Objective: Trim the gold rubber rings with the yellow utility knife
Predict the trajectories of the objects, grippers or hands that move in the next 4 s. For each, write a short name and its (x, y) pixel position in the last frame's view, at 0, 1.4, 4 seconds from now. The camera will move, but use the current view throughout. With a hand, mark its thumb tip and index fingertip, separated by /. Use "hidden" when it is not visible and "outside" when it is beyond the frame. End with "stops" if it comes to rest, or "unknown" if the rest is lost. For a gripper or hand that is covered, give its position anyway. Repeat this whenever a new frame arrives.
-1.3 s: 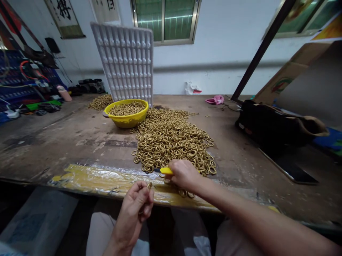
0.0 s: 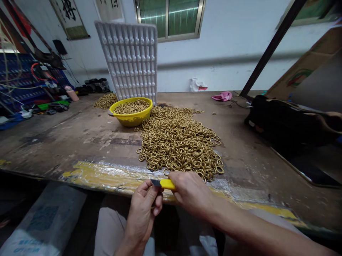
yellow utility knife: (167, 184) (173, 171) hidden
left hand: (160, 183)/(159, 187) (155, 189)/(159, 188) unknown
right hand: (178, 187)/(173, 188) (163, 181)/(164, 187) unknown

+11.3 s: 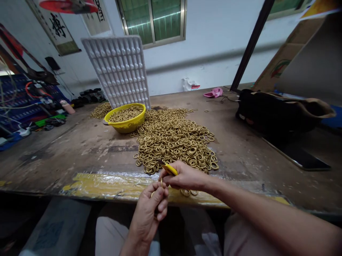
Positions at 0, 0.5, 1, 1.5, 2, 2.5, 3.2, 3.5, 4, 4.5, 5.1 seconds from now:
yellow utility knife: (171, 169) (165, 183) (169, 168) (165, 167) (170, 164) (166, 181) (176, 158) (168, 166) (169, 162) (168, 165) (167, 171)
handful of gold rubber rings: (157, 208) (153, 208) (150, 207) (148, 207) (150, 199) (152, 198) (145, 194) (146, 195) (147, 198) hidden hidden
gold rubber ring: (162, 182) (154, 180) (157, 192) hidden hidden hidden hidden hidden hidden hidden hidden
gold rubber ring: hidden hidden hidden hidden (158, 175) (156, 180) (155, 181) hidden hidden hidden hidden
left hand: (164, 186)/(164, 188) (154, 185)/(156, 191) (159, 197)/(157, 209) (149, 191)/(154, 187) (153, 180)/(157, 179) (155, 183)/(157, 190) (154, 189)/(158, 192) (152, 187)/(154, 190) (145, 181)/(149, 183) (156, 203)/(159, 205) (152, 178)/(152, 185)
right hand: (164, 183)/(161, 186) (174, 183)/(169, 185) (179, 169)/(176, 170) (170, 168)/(169, 167) (160, 176)/(161, 179) (173, 181)/(167, 183) (170, 163)/(174, 171) (155, 179)/(157, 177) (159, 174)/(159, 173) (162, 173)/(161, 176) (161, 180)/(155, 179)

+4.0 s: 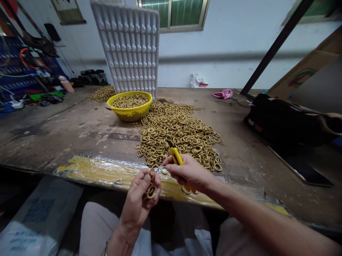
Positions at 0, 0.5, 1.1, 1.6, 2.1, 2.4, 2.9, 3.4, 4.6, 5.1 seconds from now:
yellow utility knife: (177, 158) (172, 160) (172, 167) (174, 167) (165, 181) (166, 178) (164, 174) (169, 172) (165, 171) (170, 164)
gold rubber ring: hidden hidden hidden (162, 177) (156, 176) (156, 174) (145, 183) hidden hidden hidden
left hand: (150, 174)/(153, 177) (157, 197)/(160, 199) (155, 171)/(154, 178) (161, 179)/(161, 181) (156, 178)/(157, 180) (158, 180)/(159, 184) (144, 180)/(146, 178) (157, 181)/(158, 188) (157, 188)/(155, 197) (147, 183)/(153, 181)
right hand: (165, 168)/(164, 167) (166, 168)/(163, 170) (165, 174)/(159, 173) (164, 177)/(158, 181) (174, 183)/(168, 181) (171, 173)/(169, 174) (166, 177)/(167, 176) (168, 184)/(167, 186) (174, 166)/(173, 168) (176, 166)/(175, 167)

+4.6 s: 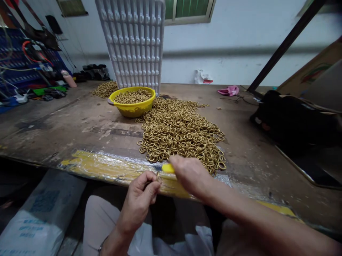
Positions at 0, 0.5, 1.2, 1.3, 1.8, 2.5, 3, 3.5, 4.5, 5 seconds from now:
yellow utility knife: (168, 168) (173, 161) (172, 159) (175, 157) (174, 163) (171, 171) (172, 161) (172, 167) (169, 179) (187, 150)
handful of gold rubber rings: hidden (150, 189) (157, 195) (158, 194) (153, 186) hidden hidden (147, 198) (150, 192) (151, 188)
gold rubber ring: hidden hidden hidden (166, 170) (164, 175) (156, 173) (161, 186) hidden hidden hidden
left hand: (160, 185)/(158, 193) (150, 180)/(155, 177) (165, 179)/(164, 177) (164, 176)/(162, 173) (165, 180)/(160, 181) (158, 178)/(156, 181) (165, 193)/(160, 204) (153, 178)/(155, 176) (160, 176)/(159, 180) (161, 184)/(160, 190)
right hand: (177, 163)/(176, 164) (178, 163)/(178, 163) (175, 165)/(172, 165) (168, 169)/(168, 169) (162, 176)/(165, 176) (169, 176)/(171, 181) (182, 165)/(179, 166) (182, 169)/(179, 171) (179, 182)/(175, 183) (192, 155)/(190, 156)

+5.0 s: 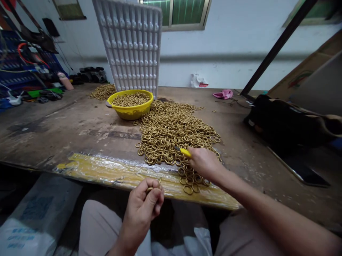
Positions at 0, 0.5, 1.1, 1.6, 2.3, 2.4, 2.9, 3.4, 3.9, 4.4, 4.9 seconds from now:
yellow utility knife: (185, 152) (182, 153) (187, 150) (182, 159) (169, 177) (169, 176) (165, 159) (166, 156) (176, 160) (173, 164) (166, 176)
handful of gold rubber rings: (151, 191) (157, 194) (156, 181) (159, 198) hidden hidden hidden (161, 192) (156, 179) (148, 180) (145, 182)
gold rubber ring: hidden hidden hidden (169, 171) (159, 172) (159, 172) (156, 176) hidden hidden hidden hidden
gold rubber ring: hidden hidden hidden hidden hidden hidden hidden hidden (165, 169) (162, 169) (157, 169)
left hand: (160, 186)/(159, 192) (159, 177)/(164, 178) (168, 173)/(164, 169) (167, 175)/(167, 177) (163, 178)/(160, 184) (162, 180)/(160, 187) (157, 175)/(156, 178) (168, 173)/(167, 175) (169, 173)/(164, 172) (162, 174)/(162, 173) (158, 173)/(158, 177)
right hand: (190, 157)/(188, 158) (181, 159)/(186, 156) (176, 157)/(182, 164) (169, 170)/(172, 174) (174, 172)/(172, 174) (175, 169)/(173, 171) (173, 158)/(170, 159) (173, 157)/(170, 158) (164, 164)/(168, 169) (169, 170)/(173, 174) (173, 174)/(170, 177)

